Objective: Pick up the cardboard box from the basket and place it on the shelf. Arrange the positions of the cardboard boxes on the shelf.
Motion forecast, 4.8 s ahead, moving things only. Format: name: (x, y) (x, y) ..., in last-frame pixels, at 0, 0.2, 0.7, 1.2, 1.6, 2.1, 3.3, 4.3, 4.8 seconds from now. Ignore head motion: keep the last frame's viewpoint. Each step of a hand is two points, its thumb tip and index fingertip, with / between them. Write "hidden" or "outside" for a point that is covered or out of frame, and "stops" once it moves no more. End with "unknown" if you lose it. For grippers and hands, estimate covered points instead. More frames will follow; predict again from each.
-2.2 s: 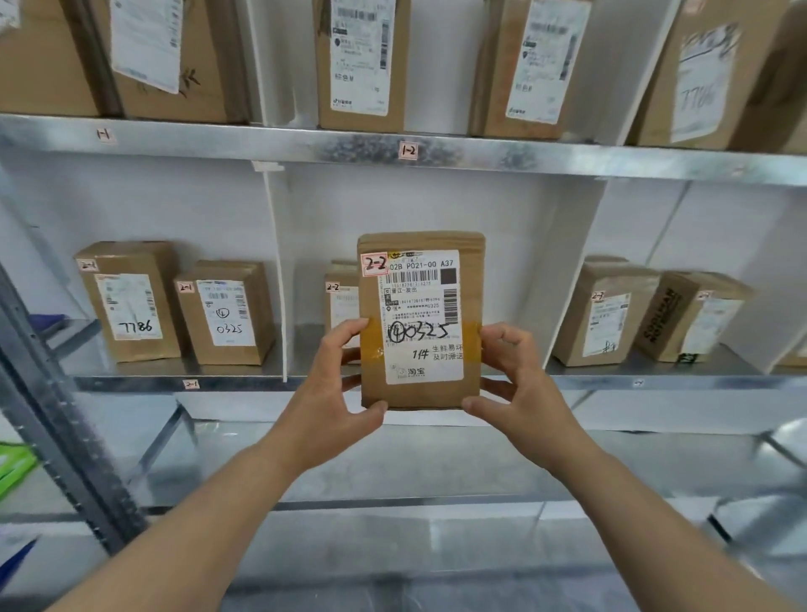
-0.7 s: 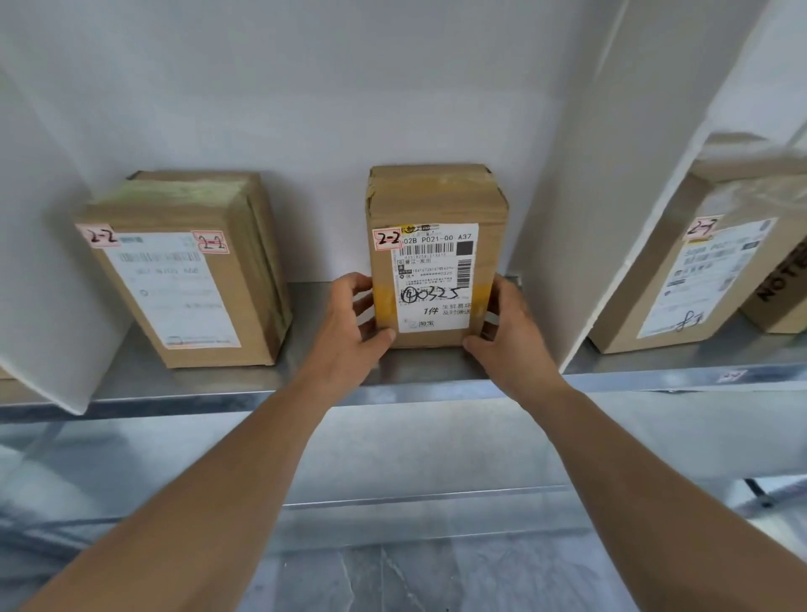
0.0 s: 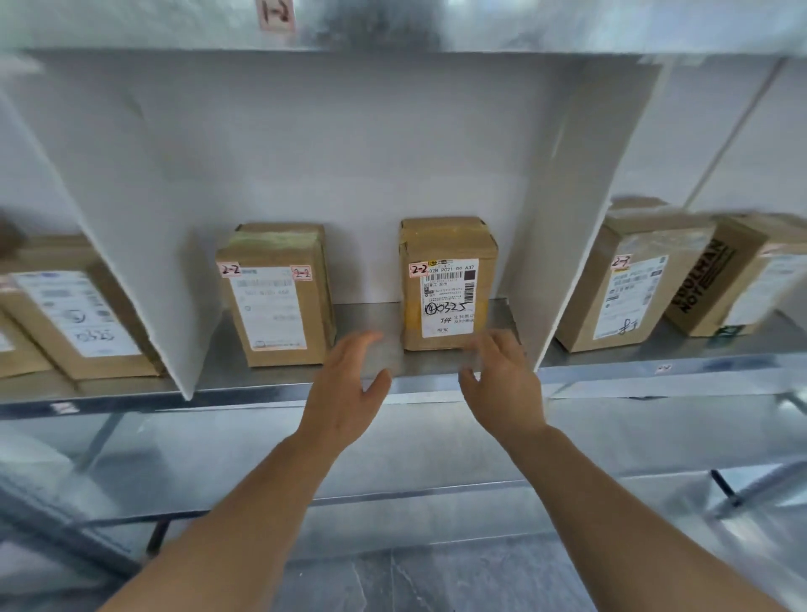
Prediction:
left hand: (388, 366)/(382, 329) (350, 394)/(343, 344) (35, 376)/outside outside outside outside outside outside outside
right hand: (471, 365)/(466, 342) (407, 411)/(402, 386) (105, 354)/(116, 280) outside outside outside outside outside outside

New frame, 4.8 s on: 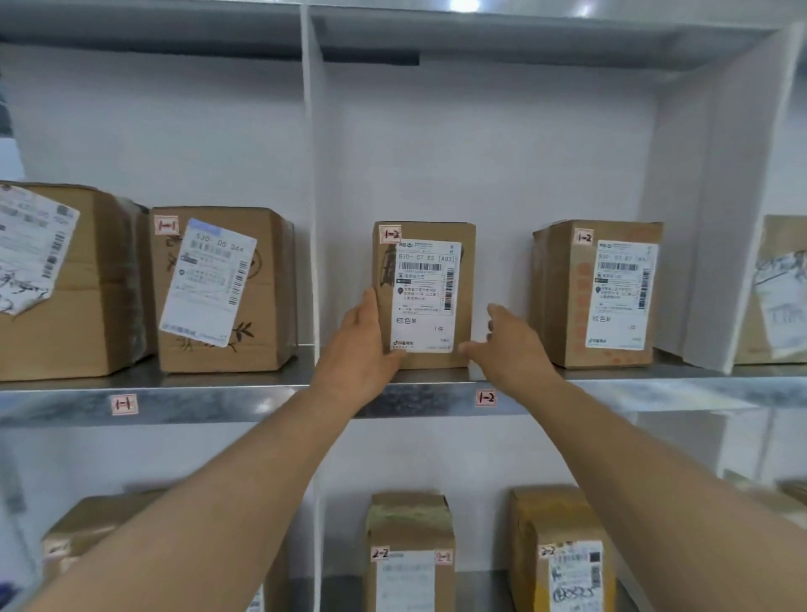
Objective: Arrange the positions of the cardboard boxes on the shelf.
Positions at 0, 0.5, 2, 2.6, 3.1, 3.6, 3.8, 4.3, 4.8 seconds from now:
left hand: (409, 351)/(384, 282) (396, 355)/(378, 294) (584, 342)/(569, 293) outside/(794, 303) (800, 334)/(747, 292) (780, 335)/(735, 285) (783, 339)/(735, 285) outside outside
right hand: (461, 343)/(485, 311) (455, 346)/(460, 321) (689, 344)/(687, 315) outside outside outside outside outside outside

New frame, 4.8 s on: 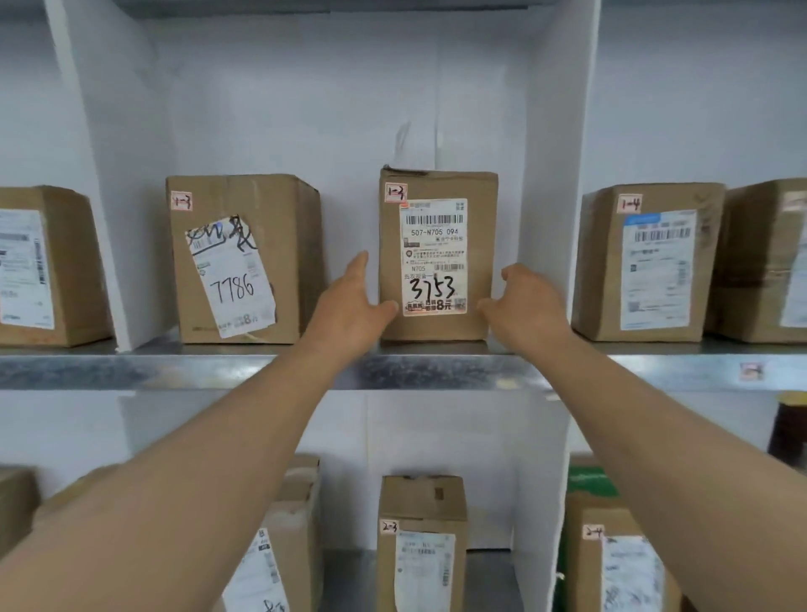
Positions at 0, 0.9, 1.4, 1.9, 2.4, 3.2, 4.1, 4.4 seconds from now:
plain cardboard box marked 1-4 with blue-and-white label: hidden (775, 548) (775, 548) (775, 548) (775, 548) (775, 548) (746, 547) (751, 550)
left hand: (397, 299)/(362, 245) (393, 306)/(363, 253) (606, 299)/(596, 241) (620, 301)/(579, 251) (615, 318)/(602, 272) (740, 479)/(717, 424) outside/(694, 557) outside/(701, 548)
right hand: (489, 295)/(503, 278) (516, 314)/(514, 287) (685, 303)/(683, 284) (713, 306)/(706, 297) (697, 313)/(682, 307) outside outside outside

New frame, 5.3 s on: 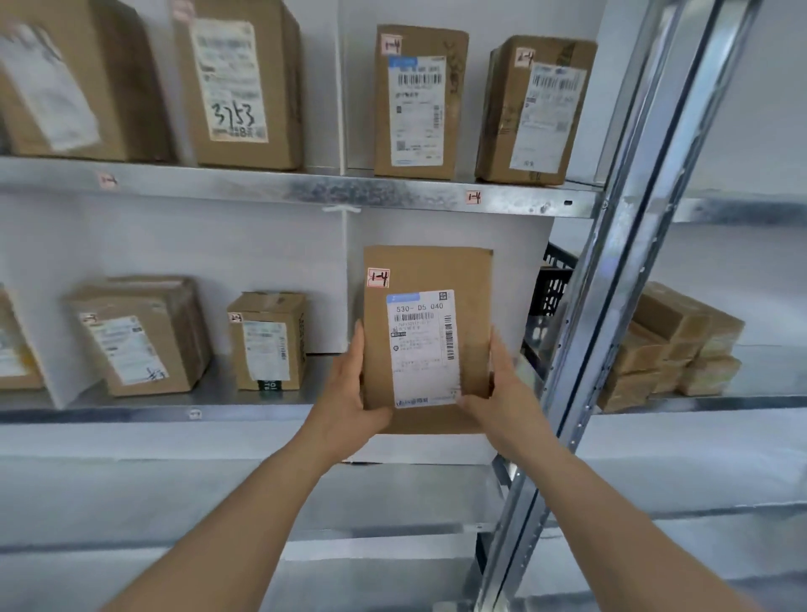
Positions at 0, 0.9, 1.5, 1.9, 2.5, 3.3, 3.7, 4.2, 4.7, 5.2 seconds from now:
plain cardboard box marked 1-4 with blue-and-white label: (427, 341) (264, 303) (111, 349) outside outside outside outside outside outside outside
left hand: (394, 409)/(360, 315) (224, 390)/(141, 293) (57, 468)/outside outside unknown
right hand: (457, 393)/(493, 320) (316, 352)/(338, 259) (172, 403)/(167, 293) outside outside outside outside outside outside outside

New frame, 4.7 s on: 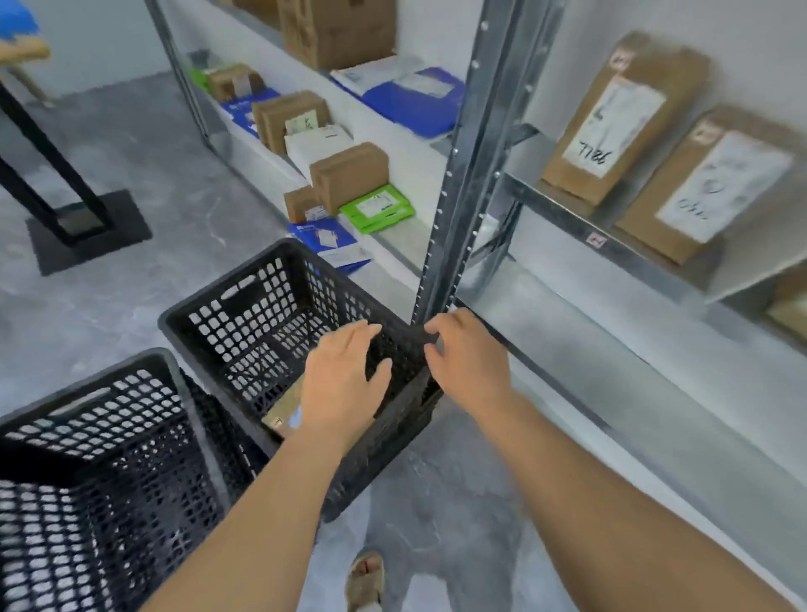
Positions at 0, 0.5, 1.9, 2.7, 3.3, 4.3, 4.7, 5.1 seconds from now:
left hand: (386, 361)/(375, 332) outside/(779, 358) unknown
right hand: (428, 338)/(425, 323) outside unknown

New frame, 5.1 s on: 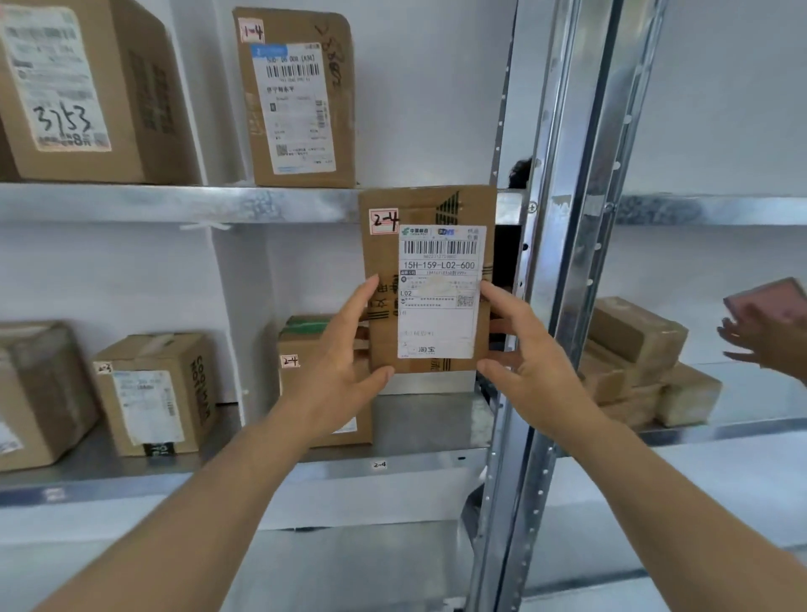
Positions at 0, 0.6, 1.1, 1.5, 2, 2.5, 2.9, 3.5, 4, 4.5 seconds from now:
cardboard box with black print, marked 2-4: (427, 279) (425, 379) (429, 384) (430, 380) (433, 381) (433, 381) hidden hidden hidden hidden
left hand: (396, 369)/(376, 276) (406, 441)/(399, 380) (406, 440)/(400, 391) (405, 442)/(404, 394) (368, 506)/(356, 474) (126, 582)/(106, 542) outside unknown
right hand: (479, 359)/(478, 282) (461, 433)/(460, 380) (460, 431)/(461, 392) (464, 436)/(459, 402) (410, 490)/(407, 468) (192, 565)/(192, 528) outside outside outside unknown

